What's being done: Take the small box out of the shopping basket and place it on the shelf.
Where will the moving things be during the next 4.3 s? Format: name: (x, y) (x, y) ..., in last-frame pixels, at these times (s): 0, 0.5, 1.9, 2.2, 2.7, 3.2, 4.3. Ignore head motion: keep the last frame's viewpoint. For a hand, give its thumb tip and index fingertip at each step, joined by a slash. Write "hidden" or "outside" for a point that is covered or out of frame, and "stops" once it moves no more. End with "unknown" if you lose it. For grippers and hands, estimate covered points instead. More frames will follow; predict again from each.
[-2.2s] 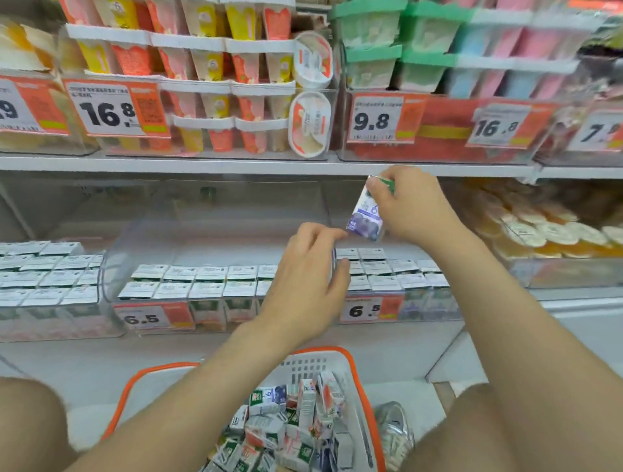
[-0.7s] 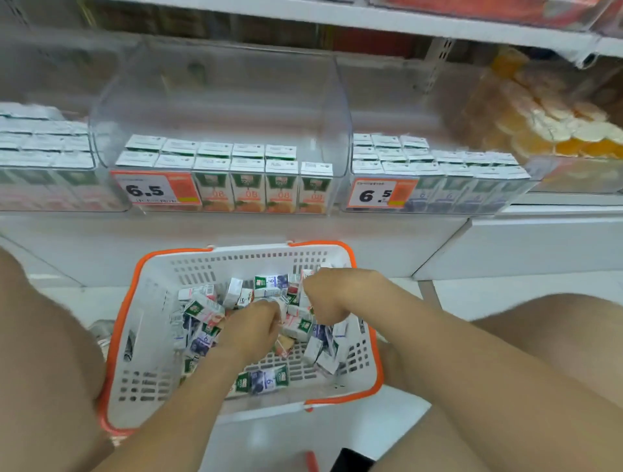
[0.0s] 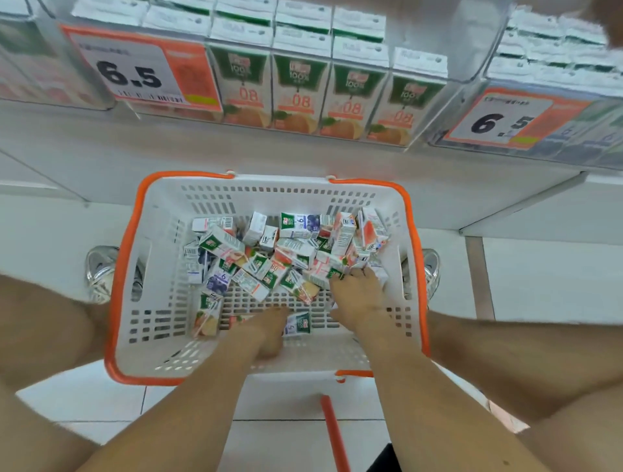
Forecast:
purple grape juice carton: (295, 323) (295, 326) hidden outside outside outside outside
pink peach juice carton: hidden (335, 299) outside outside outside hidden hidden
left hand: (270, 334)/(289, 306) (277, 327)/(283, 310) outside outside outside outside (604, 41)/(559, 42)
right hand: (337, 308)/(341, 288) (343, 314)/(338, 271) outside outside outside outside outside

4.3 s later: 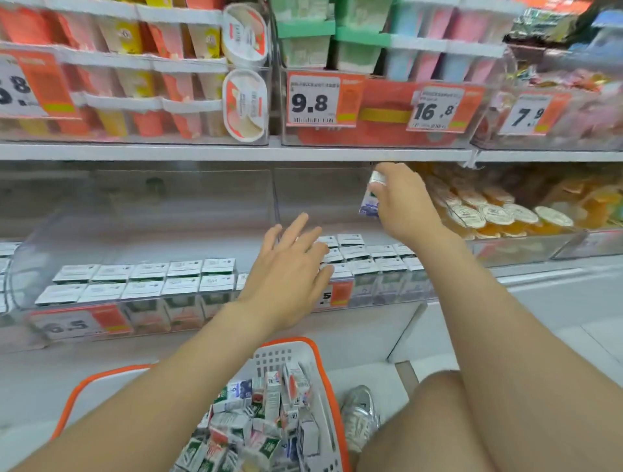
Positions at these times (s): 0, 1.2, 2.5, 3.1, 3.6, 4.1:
purple grape juice carton: (373, 196) (373, 239) stops
pink peach juice carton: hidden hidden (216, 431) (227, 427) (185, 414) (77, 372)
orange juice carton: hidden hidden hidden (180, 434) (131, 442) outside
left hand: (327, 262)/(320, 258) (219, 398)/(228, 400) (196, 471)/(189, 441) (188, 436)/(178, 440) (139, 393)/(118, 419) (21, 376)/outside
right hand: (379, 189)/(377, 190) (263, 403)/(260, 406) (228, 444)/(225, 415) (233, 408)/(221, 420) (169, 388)/(176, 385) (64, 392)/(66, 359)

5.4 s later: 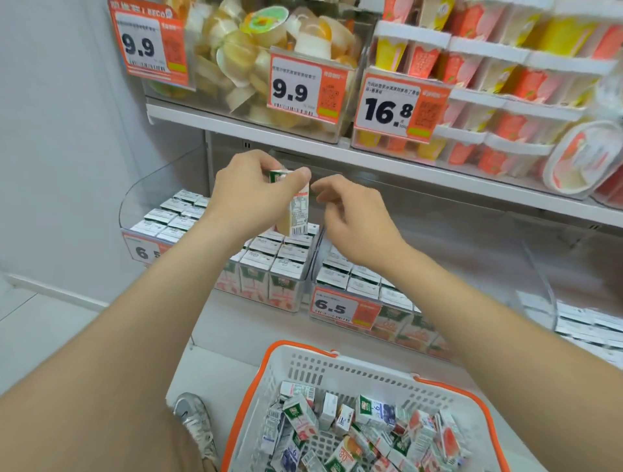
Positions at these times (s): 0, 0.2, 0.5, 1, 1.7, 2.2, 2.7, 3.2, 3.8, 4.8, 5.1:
orange juice carton: (291, 202) (353, 221) (412, 250) (475, 259) (485, 305) (492, 310) stops
orange juice carton: outside outside outside outside outside outside outside outside outside (427, 344) (426, 255)
orange juice carton: outside outside outside outside outside outside hidden hidden outside (363, 329) (357, 242)
left hand: (309, 168)/(289, 178) (369, 182)/(369, 193) (418, 216)/(423, 224) (415, 277)/(416, 265) (432, 323)/(445, 295) (339, 407)/(346, 401) outside/(279, 467) outside outside (421, 312)/(396, 305) (399, 215)/(361, 216)
right hand: (333, 205)/(315, 185) (369, 225)/(361, 181) (423, 237)/(414, 227) (480, 251)/(473, 228) (508, 310)/(490, 298) (435, 445)/(416, 431) outside outside outside (414, 313)/(401, 310) (426, 239)/(420, 210)

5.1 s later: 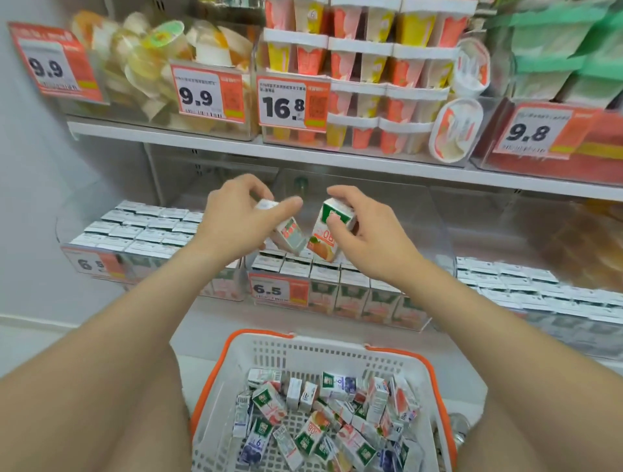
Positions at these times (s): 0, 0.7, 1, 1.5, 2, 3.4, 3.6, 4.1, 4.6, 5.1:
orange juice carton: (330, 230) (300, 238) (285, 242) stops
orange juice carton: (283, 228) (284, 216) (292, 204) (325, 235) (299, 241) stops
pink peach juice carton: (270, 403) (270, 403) (270, 403) (270, 403) (270, 403) (270, 403) (270, 403) (278, 417) (287, 414) (283, 368)
orange juice carton: (288, 448) (288, 448) (288, 448) (288, 448) (288, 448) (288, 448) (288, 448) (285, 439) (322, 425) (331, 366)
left hand: (301, 197)/(275, 203) (304, 194)/(275, 200) (306, 169)/(285, 185) (252, 225)/(274, 216) (251, 229)/(274, 216) (261, 436)/(260, 404) (257, 432)/(263, 382) (269, 414)/(268, 402) (287, 389)/(294, 384) (298, 330)/(309, 332)
right hand: (332, 216)/(328, 191) (302, 240)/(297, 222) (290, 210)/(304, 173) (333, 240)/(331, 243) (307, 242)/(292, 230) (368, 418)/(348, 404) (333, 440)/(311, 420) (290, 466)/(286, 454) (318, 411)/(314, 387) (317, 337)/(305, 341)

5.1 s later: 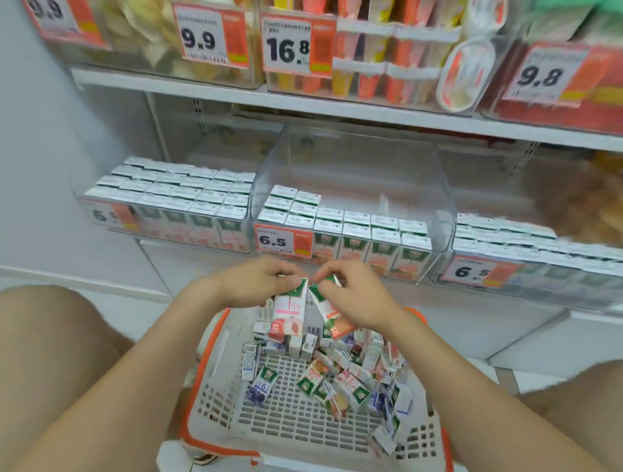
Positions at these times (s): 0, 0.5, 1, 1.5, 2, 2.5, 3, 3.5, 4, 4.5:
pink peach juice carton: (288, 309) (266, 164) (286, 172) (223, 145) (153, 136) (140, 154) (151, 157) stops
orange juice carton: (332, 308) (334, 169) (329, 201) stops
purple grape juice carton: (261, 385) (261, 385) (261, 385) (261, 385) (261, 385) (261, 385) (261, 385) (261, 385) (261, 385) (277, 392)
left hand: (302, 275)/(313, 278) (254, 151)/(271, 134) (282, 149)/(298, 138) (176, 137)/(192, 137) (147, 186)/(142, 176) (150, 187)/(132, 172) (213, 232)/(209, 236) (261, 351)/(261, 353) (268, 384)/(247, 375) (287, 406)/(278, 404)
right hand: (319, 282)/(308, 285) (340, 179)/(341, 144) (336, 193)/(331, 194) (224, 155)/(226, 121) (157, 143)/(161, 123) (148, 152)/(156, 160) (218, 207)/(210, 212) (322, 363)/(314, 360) (345, 358)/(335, 334) (342, 356)/(333, 336)

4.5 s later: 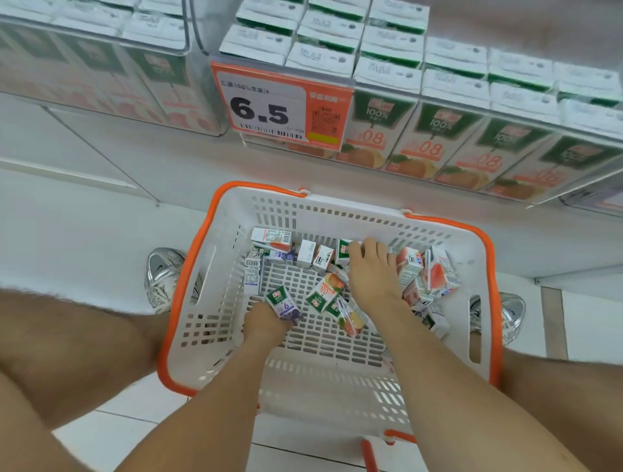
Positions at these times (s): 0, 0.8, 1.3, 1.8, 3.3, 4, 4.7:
purple grape juice carton: (283, 304) (298, 312) (333, 281) outside outside outside outside
purple grape juice carton: (351, 252) (335, 284) (376, 289) outside outside stops
left hand: (295, 322)/(284, 317) (303, 311)/(296, 298) (335, 249)/(341, 247) outside outside outside (427, 309)/(427, 315)
right hand: (364, 276)/(355, 251) (346, 299)/(345, 268) (369, 276)/(377, 265) outside outside outside (530, 348)/(545, 367)

